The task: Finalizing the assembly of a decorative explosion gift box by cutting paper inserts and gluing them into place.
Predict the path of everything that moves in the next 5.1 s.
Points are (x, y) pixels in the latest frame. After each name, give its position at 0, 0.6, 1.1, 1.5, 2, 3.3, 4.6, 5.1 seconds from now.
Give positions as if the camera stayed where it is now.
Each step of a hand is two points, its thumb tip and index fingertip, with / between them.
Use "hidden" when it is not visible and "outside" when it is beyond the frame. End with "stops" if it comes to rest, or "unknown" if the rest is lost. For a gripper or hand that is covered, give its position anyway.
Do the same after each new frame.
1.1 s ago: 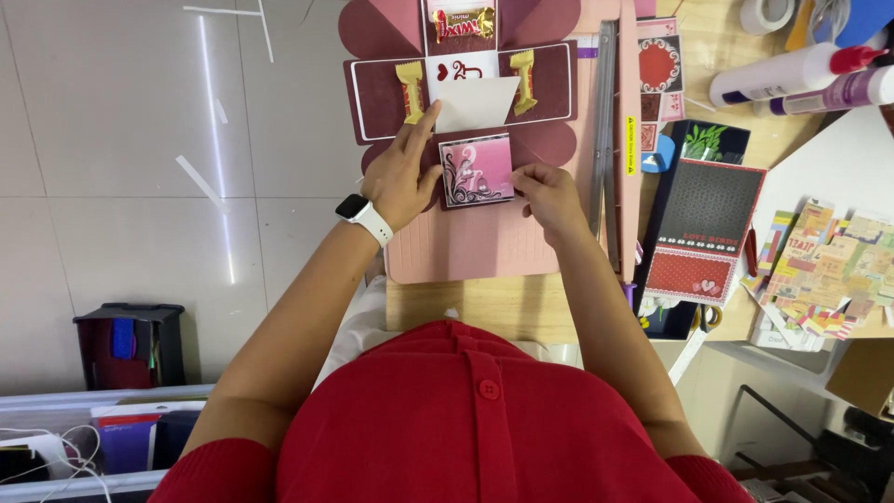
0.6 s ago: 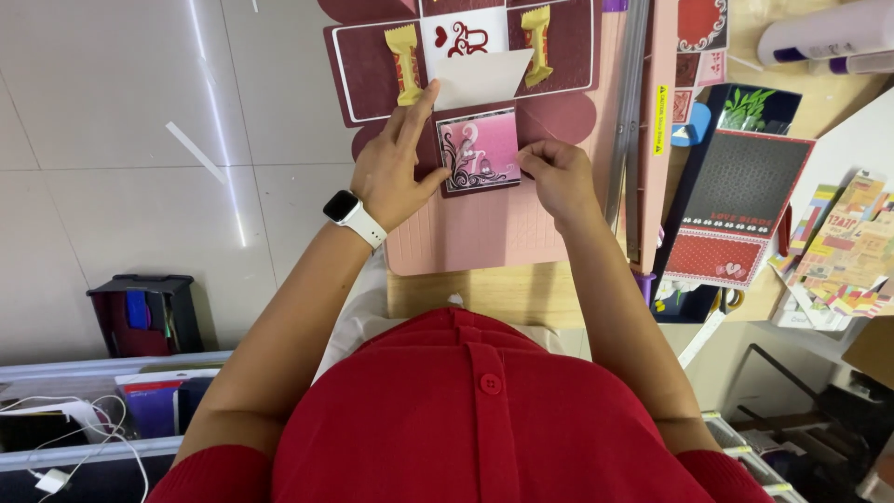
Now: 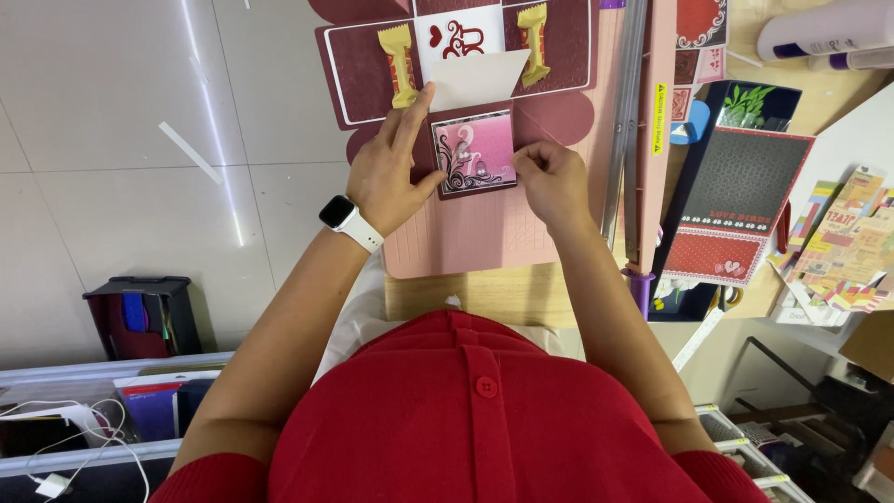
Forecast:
maroon explosion gift box: (461, 43) (461, 43) (461, 43) (461, 43) (461, 43) (458, 63) (448, 42) (442, 57)
pink paper square with black swirls: (475, 152) (473, 152) (473, 178) (472, 179) (472, 181) (459, 191) hidden hidden
black and red patterned card: (738, 205) (738, 205) (738, 205) (738, 205) (738, 205) (738, 205) (842, 231) (740, 218)
left hand: (446, 177)/(428, 88) (442, 179)/(436, 110) (442, 178)/(431, 130) (443, 180)/(431, 128) (441, 181)/(430, 129) (438, 189)/(429, 140) (358, 103)/(357, 87) (373, 146)/(364, 117)
right hand: (517, 160)/(512, 166) (513, 161)/(516, 161) (509, 159)/(515, 159) (508, 161)/(514, 158) (509, 167)/(514, 158) (441, 219)/(484, 148) (844, 297)/(844, 302) (762, 283)/(763, 287)

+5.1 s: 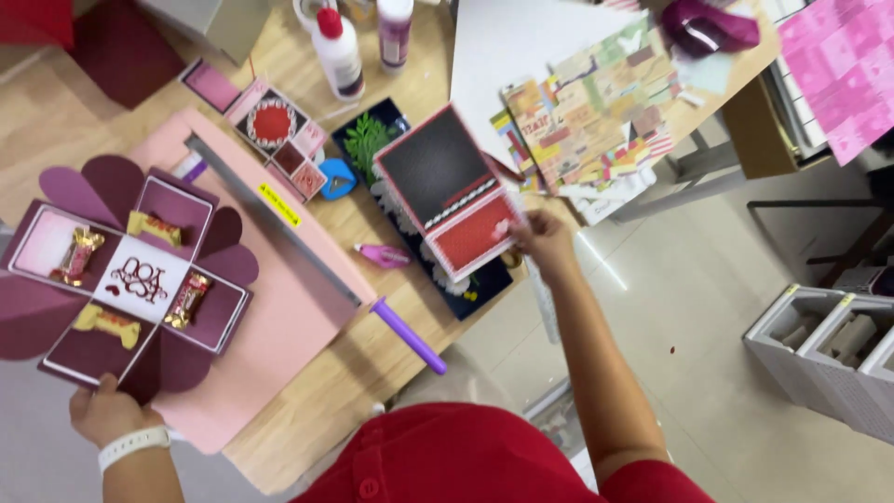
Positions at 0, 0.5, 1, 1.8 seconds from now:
maroon explosion gift box: (141, 279) (143, 288) (168, 301) (181, 286)
black and red patterned card: (451, 193) (440, 211) stops
navy tray of red cutouts: hidden outside outside (577, 89)
left hand: (118, 377)/(98, 364) (170, 392)/(132, 394) (234, 371)/(237, 377) (257, 345)/(263, 353)
right hand: (514, 221)/(522, 221) (558, 52)/(553, 58) outside (548, 143)/(544, 163)

